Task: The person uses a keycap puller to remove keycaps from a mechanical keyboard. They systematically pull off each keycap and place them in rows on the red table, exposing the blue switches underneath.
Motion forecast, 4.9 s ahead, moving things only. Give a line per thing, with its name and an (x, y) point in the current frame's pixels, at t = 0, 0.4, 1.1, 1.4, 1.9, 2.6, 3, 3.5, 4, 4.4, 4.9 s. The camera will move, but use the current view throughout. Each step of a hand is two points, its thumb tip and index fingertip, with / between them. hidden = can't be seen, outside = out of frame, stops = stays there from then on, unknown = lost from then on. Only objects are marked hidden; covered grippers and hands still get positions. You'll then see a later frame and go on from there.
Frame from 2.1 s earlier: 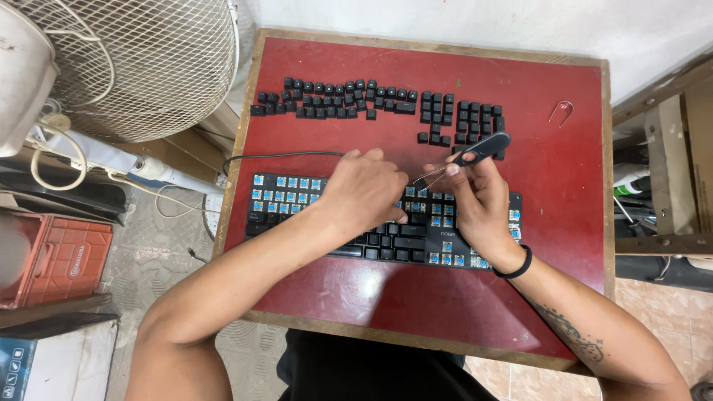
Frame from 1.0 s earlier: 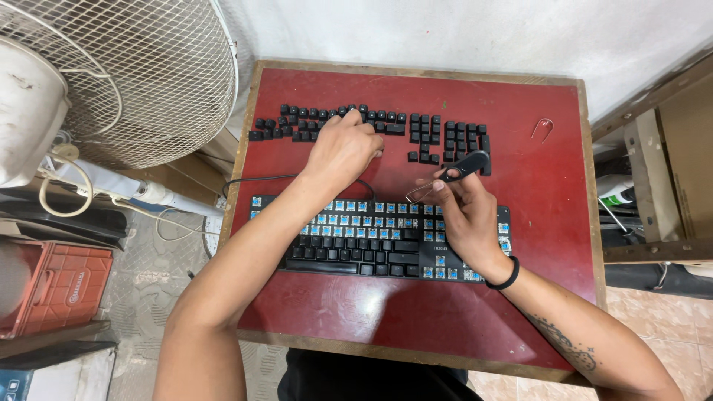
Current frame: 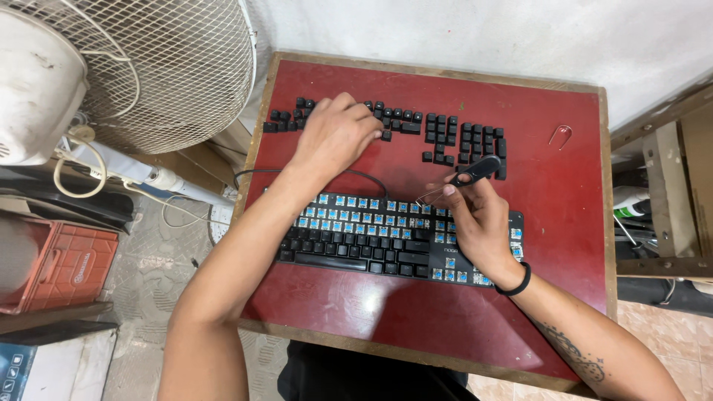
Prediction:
left hand: (375, 138)/(371, 132) (281, 117)/(295, 114) (304, 122)/(316, 122) (280, 107)/(292, 107) (292, 136)/(300, 135) (270, 116)/(281, 121) (281, 125)/(293, 117) (321, 133)/(327, 132) (336, 131)/(340, 129) (358, 135)/(362, 132) (360, 128)/(366, 126)

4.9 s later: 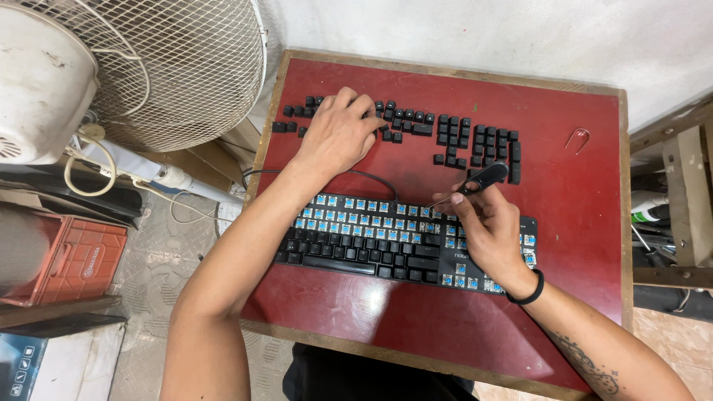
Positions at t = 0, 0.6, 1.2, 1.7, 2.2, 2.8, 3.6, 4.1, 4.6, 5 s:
row of black keycaps: hidden hidden hidden hidden (320, 134) (345, 135) (335, 136) (339, 138) (341, 137) (345, 138)
left hand: (370, 129)/(376, 128) (373, 137)/(369, 133) (370, 139)/(370, 136) (370, 145)/(368, 141) (384, 141)/(379, 133) (339, 126)/(342, 118) (304, 141)/(279, 101) (306, 139)/(284, 100) (309, 137)/(288, 96) (338, 144)/(332, 91)

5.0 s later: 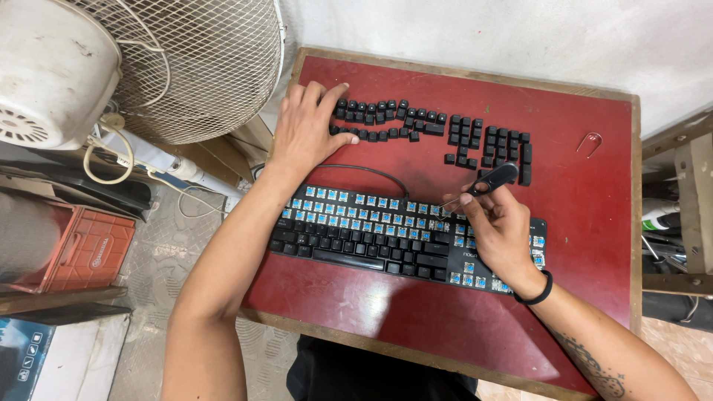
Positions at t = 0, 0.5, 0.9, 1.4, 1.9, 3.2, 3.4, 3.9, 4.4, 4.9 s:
black-handled wire keycap puller: (482, 186) (483, 187) (483, 186) (484, 187) (483, 187) (482, 186) (482, 185) (483, 186) (487, 219) (448, 229)
row of black keycaps: (358, 135) (361, 131) (362, 128) (370, 127) (355, 127) stops
left hand: (350, 141)/(347, 87) (357, 137)/(357, 86) (368, 142)/(368, 90) (383, 140)/(386, 90) (356, 138)/(353, 87) (323, 127)/(307, 81) (310, 129)/(295, 84) (297, 125)/(286, 95) (390, 229)/(392, 212) (430, 249)/(421, 238)
right hand: (467, 194)/(464, 189) (466, 195)/(464, 190) (466, 196)/(464, 190) (467, 195)/(464, 190) (466, 194)/(463, 191) (465, 193)/(462, 190) (466, 193)/(462, 189) (467, 193)/(464, 190) (475, 227)/(470, 220) (457, 249)/(463, 235)

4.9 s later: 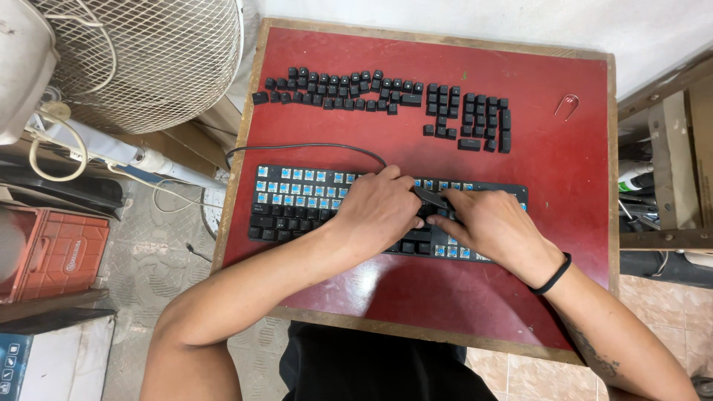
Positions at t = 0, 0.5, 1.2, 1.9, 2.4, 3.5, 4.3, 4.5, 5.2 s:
black-handled wire keycap puller: (432, 203) (434, 213) (484, 188) (487, 165) (401, 176) (293, 173) (333, 157) (300, 164) (270, 201)
wide black keycap: (424, 212) (422, 214) (408, 125) (405, 111) stops
black Caps Lock keycap: (261, 208) (261, 208) (261, 208) (261, 208) (261, 208) (237, 153) (259, 109) (247, 111) (247, 111)
left hand: (415, 224)/(405, 214) (417, 217)/(411, 199) (398, 129)/(398, 112) (357, 112)/(356, 101) (242, 218)/(249, 207) (229, 163)/(230, 152) (251, 119)/(251, 104) (244, 149)/(245, 135) (258, 233)/(254, 220)
right hand: (443, 222)/(447, 208) (438, 223)/(441, 207) (466, 191)/(469, 191) (497, 183)/(474, 177) (394, 187)/(393, 183) (292, 173)/(277, 150) (331, 175)/(331, 159) (308, 178)/(302, 174) (266, 210)/(278, 207)

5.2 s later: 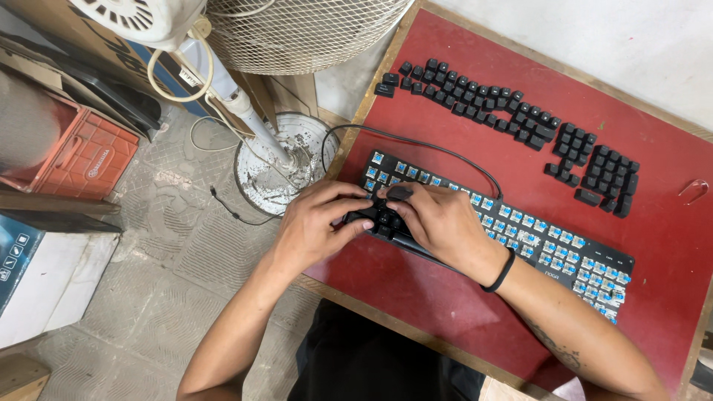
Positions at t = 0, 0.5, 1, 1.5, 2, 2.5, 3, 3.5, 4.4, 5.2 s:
black-handled wire keycap puller: (397, 195) (437, 174) (478, 162) (457, 193) (481, 194) (483, 193) (451, 210) (452, 207) (501, 165) (435, 173)
small black keycap: (381, 205) (396, 199) (402, 204) (414, 204) (416, 200) (418, 197) (420, 194) (424, 170) (400, 92) (403, 91)
left hand: (370, 222)/(370, 208) (373, 221)/(375, 201) (410, 213)/(405, 199) (417, 214)/(415, 211) (379, 205)/(377, 194) (380, 202)/(377, 203) (409, 205)/(411, 187) (420, 183)/(421, 169) (395, 97)/(394, 91) (388, 220)/(386, 212)
right hand: (392, 202)/(402, 203) (425, 178)/(417, 178) (468, 170)/(460, 162) (413, 207)/(451, 211) (436, 193)/(474, 209) (436, 195)/(475, 211) (430, 208)/(451, 208) (446, 204)/(460, 204) (500, 185)/(497, 176) (446, 193)/(437, 199)

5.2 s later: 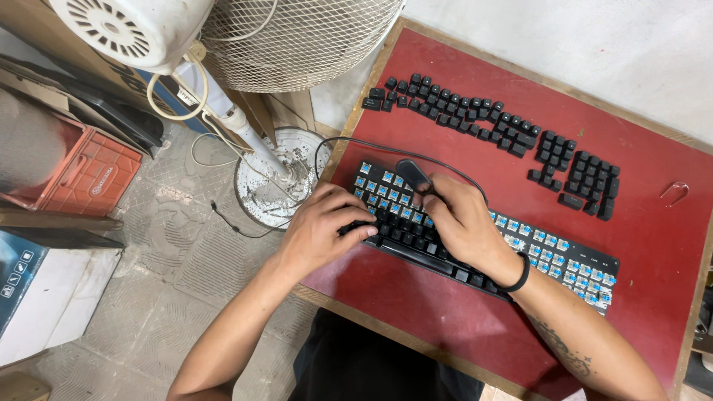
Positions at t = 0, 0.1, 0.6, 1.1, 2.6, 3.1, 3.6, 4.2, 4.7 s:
black-handled wire keycap puller: (418, 182) (413, 188) (403, 202) (431, 186) (498, 176) (440, 202) (408, 215) (434, 192) (455, 178)
small black keycap: hidden (381, 216) (381, 216) (393, 208) (397, 112) stops
small black keycap: hidden hidden hidden hidden (393, 220) (393, 220) (393, 220) (412, 219) (422, 203)
left hand: (374, 227)/(372, 220) (374, 228)/(372, 220) (372, 227)/(370, 220) (373, 225)/(374, 215) (391, 113)/(391, 112) (391, 192)/(396, 188) (378, 219)/(382, 214) (405, 227)/(403, 221) (426, 217)/(422, 203)
right hand: (428, 201)/(420, 206) (413, 198)/(406, 198) (392, 210)/(397, 208) (418, 193)/(412, 188) (483, 187)/(477, 177) (429, 212)/(420, 202) (403, 217)/(398, 212) (423, 202)/(419, 195) (443, 189)/(440, 180)

